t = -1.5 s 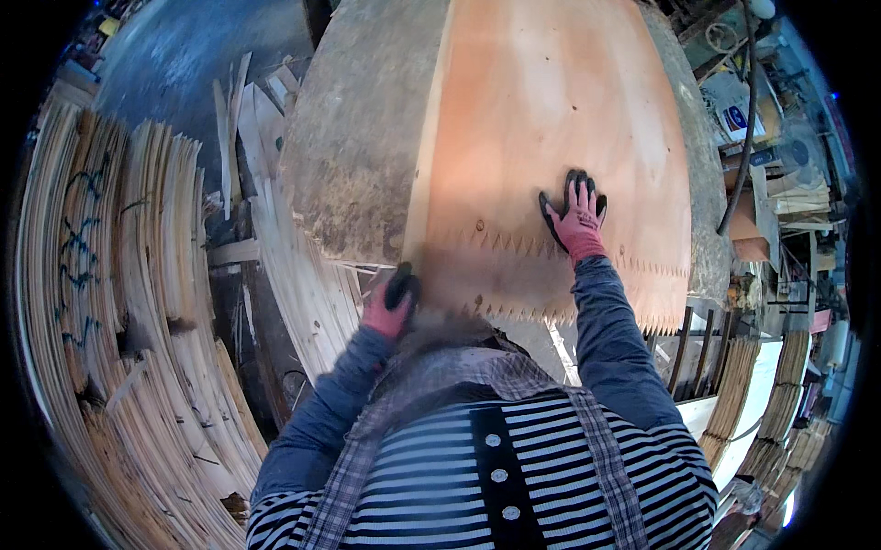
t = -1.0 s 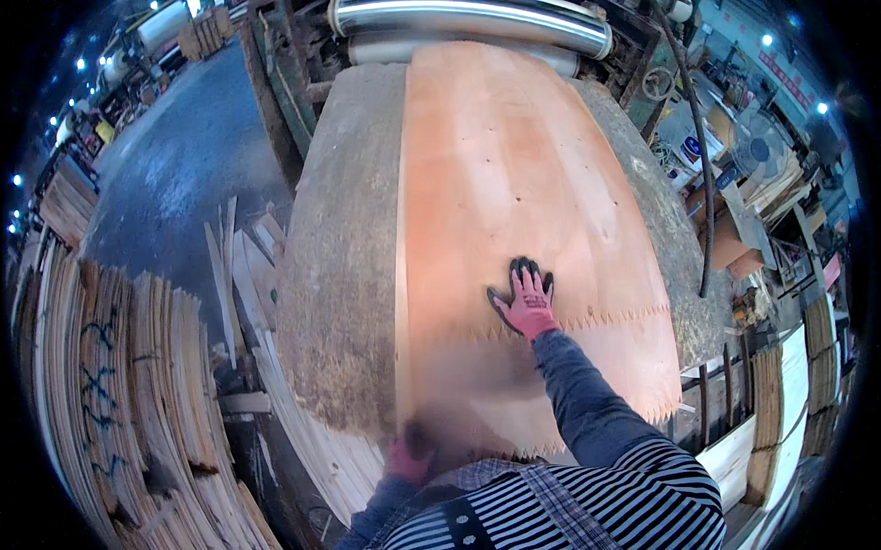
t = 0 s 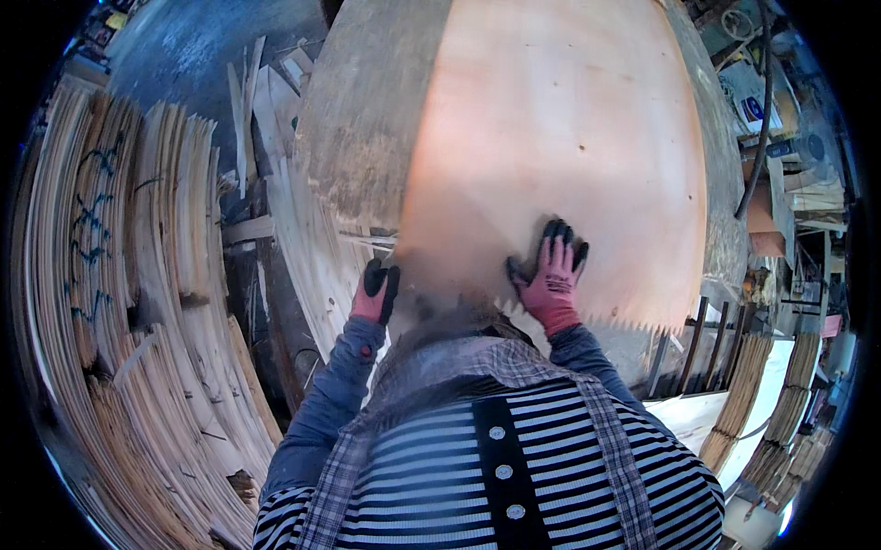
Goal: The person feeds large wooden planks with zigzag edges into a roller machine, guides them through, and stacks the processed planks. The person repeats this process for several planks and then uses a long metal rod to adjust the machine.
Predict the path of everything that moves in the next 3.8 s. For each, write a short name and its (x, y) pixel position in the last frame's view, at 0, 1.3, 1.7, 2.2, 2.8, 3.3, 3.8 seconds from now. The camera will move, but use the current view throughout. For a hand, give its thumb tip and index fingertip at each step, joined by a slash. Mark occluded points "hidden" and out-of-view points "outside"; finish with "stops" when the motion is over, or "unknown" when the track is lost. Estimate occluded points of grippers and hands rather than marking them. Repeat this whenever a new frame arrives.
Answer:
pale pink veneer sheet with zigzag edge: (557, 137) outside outside outside hidden hidden hidden
knotty yellow veneer sheet with zigzag edge: hidden (648, 60) (648, 60) (587, 103) outside outside outside
knotty yellow veneer sheet with zigzag edge: hidden hidden hidden hidden (524, 222) (524, 222) (629, 120)
left hand: (389, 271)/(380, 261) (417, 266)/(409, 249) (419, 232)/(440, 231) (447, 231)/(422, 199) (440, 248)/(414, 216) (432, 243)/(417, 216) (578, 309)/(572, 235)
right hand: (517, 276)/(550, 238) (579, 91)/(584, 71) (573, 170)/(603, 140) (518, 288)/(548, 235) (589, 203)/(609, 169) (551, 82)/(565, 58) (572, 316)/(605, 275)

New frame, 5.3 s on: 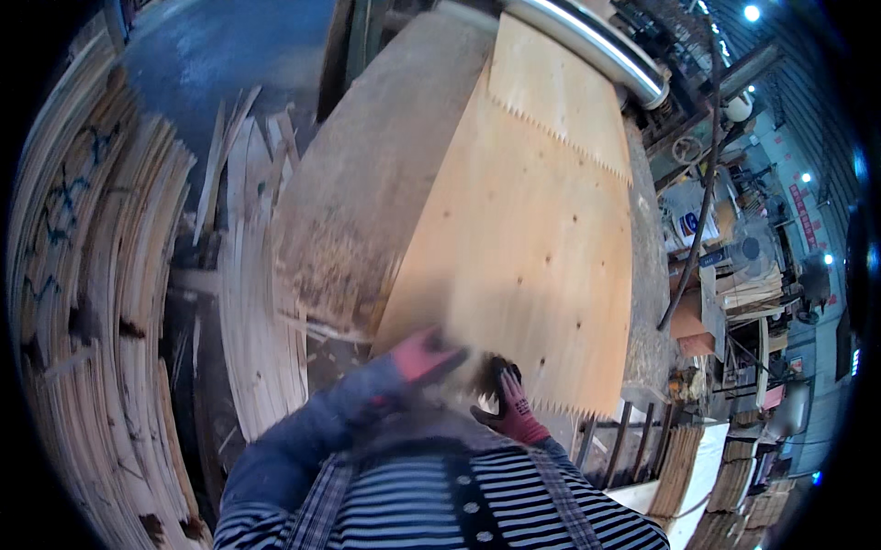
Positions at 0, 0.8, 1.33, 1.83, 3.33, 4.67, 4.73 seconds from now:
knotty yellow veneer sheet with zigzag edge: (523, 247) (535, 157) (584, 105) (612, 106) hidden hidden hidden
knotty pale veneer sheet with zigzag edge: hidden (471, 350) (471, 350) (570, 257) (586, 139) hidden hidden
left hand: (461, 351)/(463, 336) (378, 363)/(373, 350) (385, 357)/(376, 349) (483, 392)/(486, 362) (317, 308)/(327, 302) (642, 343)/(637, 319) (643, 338)/(637, 314)
right hand: (477, 410)/(498, 366) (519, 331)/(529, 308) (501, 224)/(522, 199) (502, 433)/(533, 402) (522, 210)/(536, 190) (676, 390)/(688, 381) (678, 381)/(690, 372)

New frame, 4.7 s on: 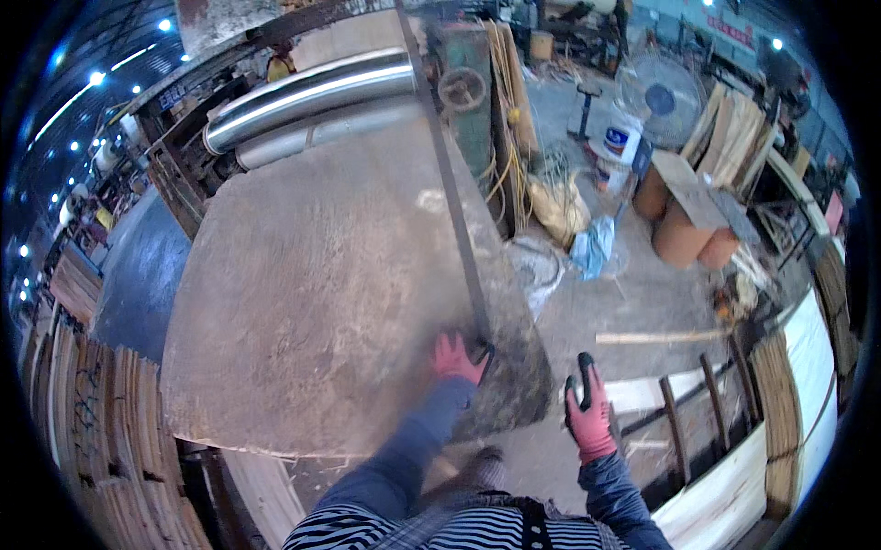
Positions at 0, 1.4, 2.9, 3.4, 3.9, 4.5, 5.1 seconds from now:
long dark metal rod: (446, 172) (470, 123) (369, 115) (373, 90) (384, 105) (375, 93) (359, 98)
left hand: (485, 357)/(454, 334) (547, 356)/(515, 354) (478, 305)/(461, 316) (458, 242)/(450, 251) (465, 217)/(457, 230) (456, 227)/(453, 238) (450, 249)/(431, 255)
right hand: (571, 393)/(590, 365) (460, 104)/(449, 106) (380, 103)/(368, 105) (366, 65)/(361, 67) (363, 70)/(363, 77) (367, 76)/(373, 60) (361, 100)/(366, 82)

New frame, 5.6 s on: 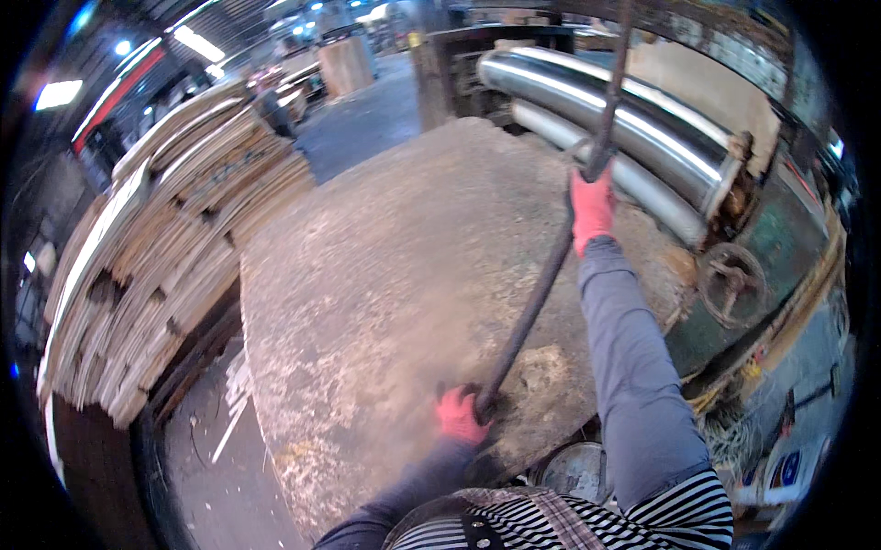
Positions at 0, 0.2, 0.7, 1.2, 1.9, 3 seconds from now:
long dark metal rod: (581, 206) (607, 188) (599, 198) (575, 219) stops

